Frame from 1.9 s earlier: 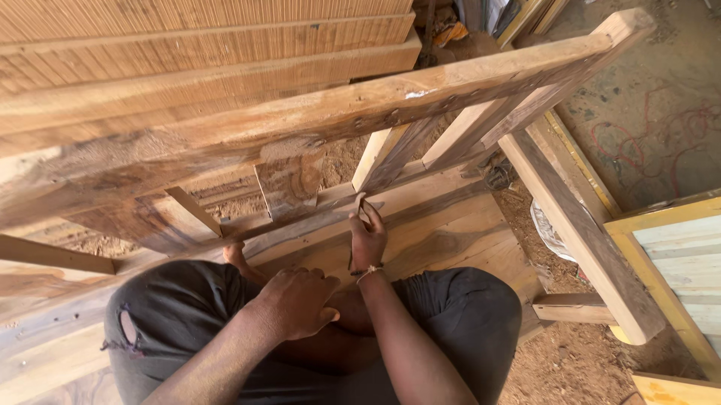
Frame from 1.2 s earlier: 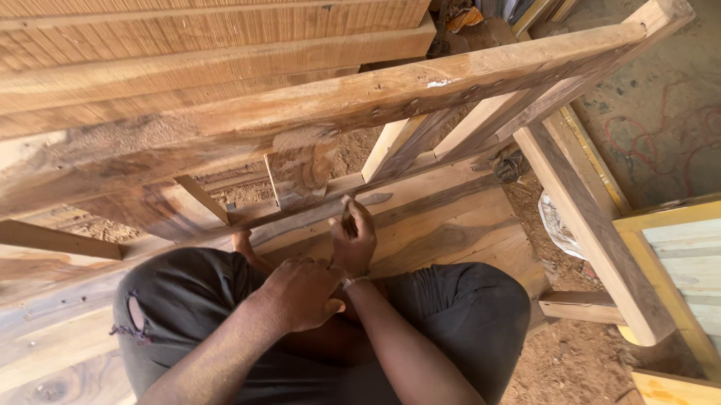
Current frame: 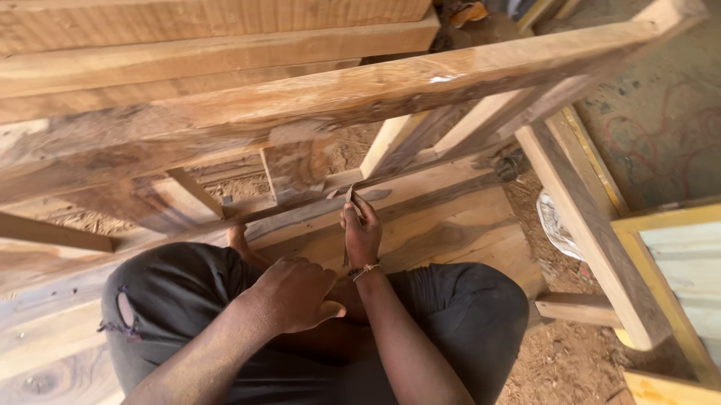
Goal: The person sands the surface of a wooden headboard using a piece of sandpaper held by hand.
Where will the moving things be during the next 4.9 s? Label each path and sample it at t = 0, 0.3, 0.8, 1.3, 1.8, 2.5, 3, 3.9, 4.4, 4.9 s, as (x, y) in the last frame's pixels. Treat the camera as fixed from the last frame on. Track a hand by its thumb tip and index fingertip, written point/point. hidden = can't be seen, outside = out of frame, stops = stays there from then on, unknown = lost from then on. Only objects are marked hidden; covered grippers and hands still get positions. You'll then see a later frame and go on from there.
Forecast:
folded piece of sandpaper: (353, 209) (332, 215) (326, 216) (335, 222) (351, 207) (356, 210) (314, 213) (322, 217) (331, 216) (340, 214)
left hand: (341, 316)/(318, 294) (337, 311)/(318, 289) (334, 312)/(317, 291) (333, 318)/(317, 295) (336, 313)/(319, 292) (335, 314)/(319, 291) (355, 321)/(346, 302) (347, 316)/(342, 293) stops
right hand: (348, 204)/(349, 191) (325, 211)/(329, 196) (318, 221)/(332, 199) (325, 223)/(332, 206) (346, 204)/(349, 191) (357, 200)/(353, 187) (307, 217)/(309, 212) (315, 229)/(327, 200) (326, 227)/(335, 199) (338, 223)/(344, 198)

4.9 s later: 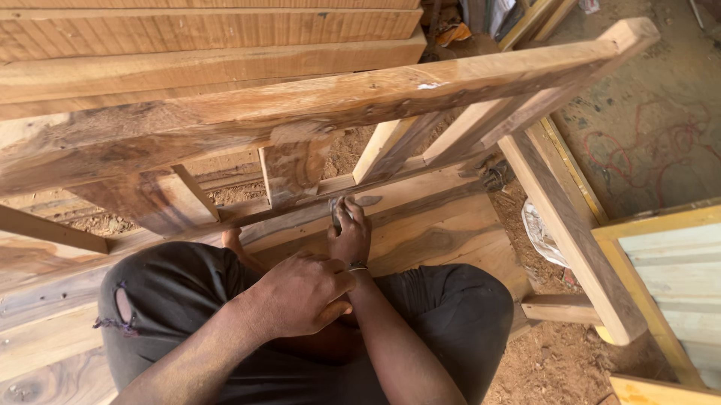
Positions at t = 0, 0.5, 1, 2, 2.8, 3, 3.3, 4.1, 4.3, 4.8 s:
folded piece of sandpaper: (336, 217) (382, 198) (342, 221) (381, 201) (367, 206) (341, 217) (313, 217) (307, 218) (337, 215) (334, 220)
left hand: (343, 311)/(341, 290) (343, 310)/(338, 289) (343, 312)/(340, 288) (342, 316)/(339, 291) (340, 322)/(326, 298) (339, 317)/(325, 291) (335, 317)/(321, 292) (332, 325)/(318, 299) (332, 322)/(314, 297) (332, 320)/(316, 292)
right hand: (333, 226)/(339, 201) (371, 195)/(393, 184) (336, 212)/(355, 204) (373, 203)/(380, 189) (364, 202)/(362, 192) (339, 215)/(336, 206) (310, 218)/(307, 207) (309, 226)/(304, 210) (339, 221)/(343, 179) (340, 231)/(327, 186)

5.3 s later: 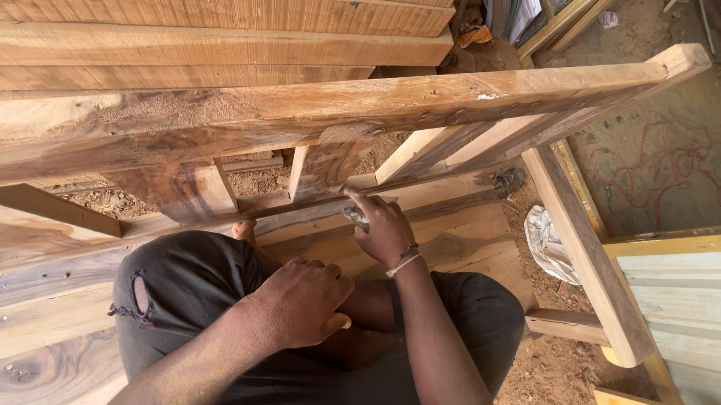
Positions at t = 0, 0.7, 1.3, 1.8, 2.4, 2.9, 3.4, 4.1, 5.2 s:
folded piece of sandpaper: (356, 218) (356, 233) (360, 223) (336, 221) (331, 217) (330, 211) (330, 232) (338, 243) (332, 228)
left hand: (345, 328)/(330, 296) (345, 325)/(335, 293) (347, 332)/(338, 297) (351, 342)/(350, 309) (353, 362)/(356, 322) (358, 354)/(355, 323) (359, 342)/(357, 314) (352, 343)/(347, 307) (348, 339)/(344, 299)
right hand: (366, 227)/(350, 193) (363, 241)/(348, 199) (370, 232)/(363, 186) (339, 235)/(361, 186) (333, 226)/(355, 188) (333, 225)/(354, 186) (335, 245)/(354, 192) (332, 233)/(326, 223) (327, 236)/(333, 209)

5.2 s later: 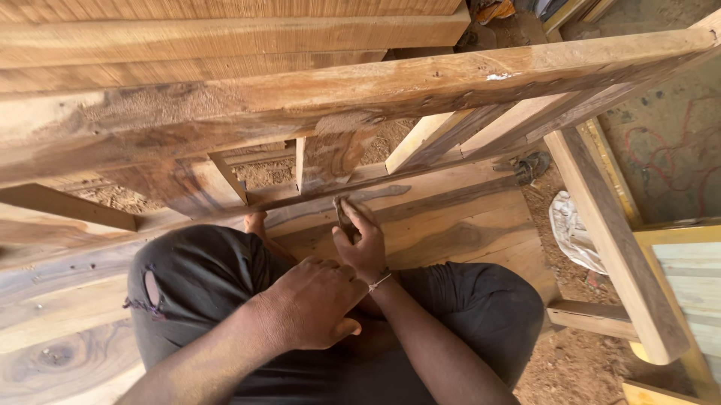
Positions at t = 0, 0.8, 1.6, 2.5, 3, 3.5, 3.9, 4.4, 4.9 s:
folded piece of sandpaper: (344, 220) (372, 207) (400, 219) (391, 201) (445, 206) (440, 212) (430, 191) (426, 192) (423, 196)
left hand: (356, 333)/(354, 293) (361, 334)/(349, 298) (357, 337)/(349, 302) (359, 342)/(356, 311) (386, 355)/(398, 313) (400, 279)/(402, 231) (433, 197)/(402, 149) (418, 168)/(402, 126) (417, 182)/(405, 127)
right hand: (338, 229)/(344, 202) (365, 209)/(376, 194) (421, 198)/(417, 189) (395, 191)/(410, 184) (438, 201)/(441, 190) (464, 195)/(455, 190) (425, 187)/(435, 176) (421, 194)/(431, 180) (417, 194)/(429, 175)

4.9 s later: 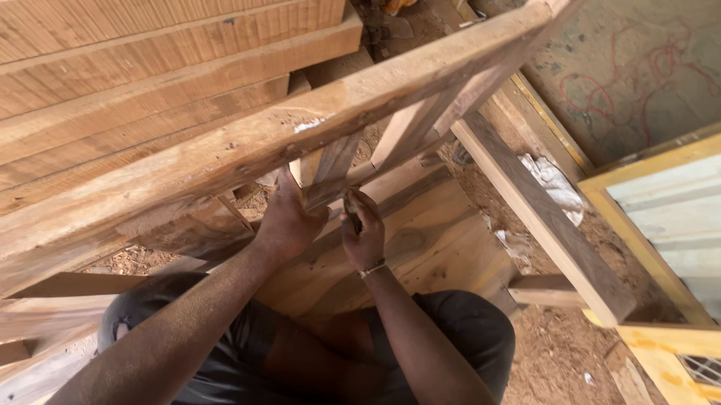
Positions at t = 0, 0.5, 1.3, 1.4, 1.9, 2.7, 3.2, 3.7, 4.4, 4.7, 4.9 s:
folded piece of sandpaper: (351, 214) (363, 216) (379, 204) (390, 198) (377, 197) (396, 182) (363, 204) (345, 213) (391, 196) (379, 202) (362, 212)
left hand: (327, 210)/(297, 158) (329, 211)/(310, 176) (323, 209)/(304, 186) (323, 208)/(302, 181) (333, 214)/(307, 186) (330, 211)/(303, 182) (309, 217)/(296, 188) (306, 215)/(296, 188) (305, 217)/(295, 181) (302, 214)/(288, 176) (303, 213)/(296, 182)
right hand: (345, 213)/(350, 191) (361, 220)/(362, 196) (380, 211)/(386, 188) (386, 202)/(395, 180) (365, 200)/(379, 179) (393, 181)/(395, 171) (362, 204)/(362, 192) (344, 213)/(342, 199) (395, 184)/(390, 175) (382, 190)/(379, 180) (363, 199)/(359, 188)

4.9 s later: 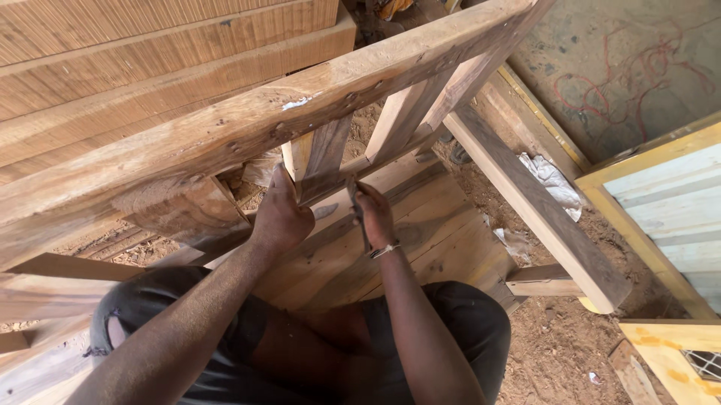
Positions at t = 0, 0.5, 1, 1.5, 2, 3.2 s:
folded piece of sandpaper: (357, 207) (332, 213) (309, 236) (339, 227) (321, 226) (317, 232)
right hand: (358, 194)/(355, 184) (319, 219)/(331, 195) (297, 232)/(310, 211) (342, 206)/(340, 192) (320, 224)/(313, 199) (313, 232)/(309, 215)

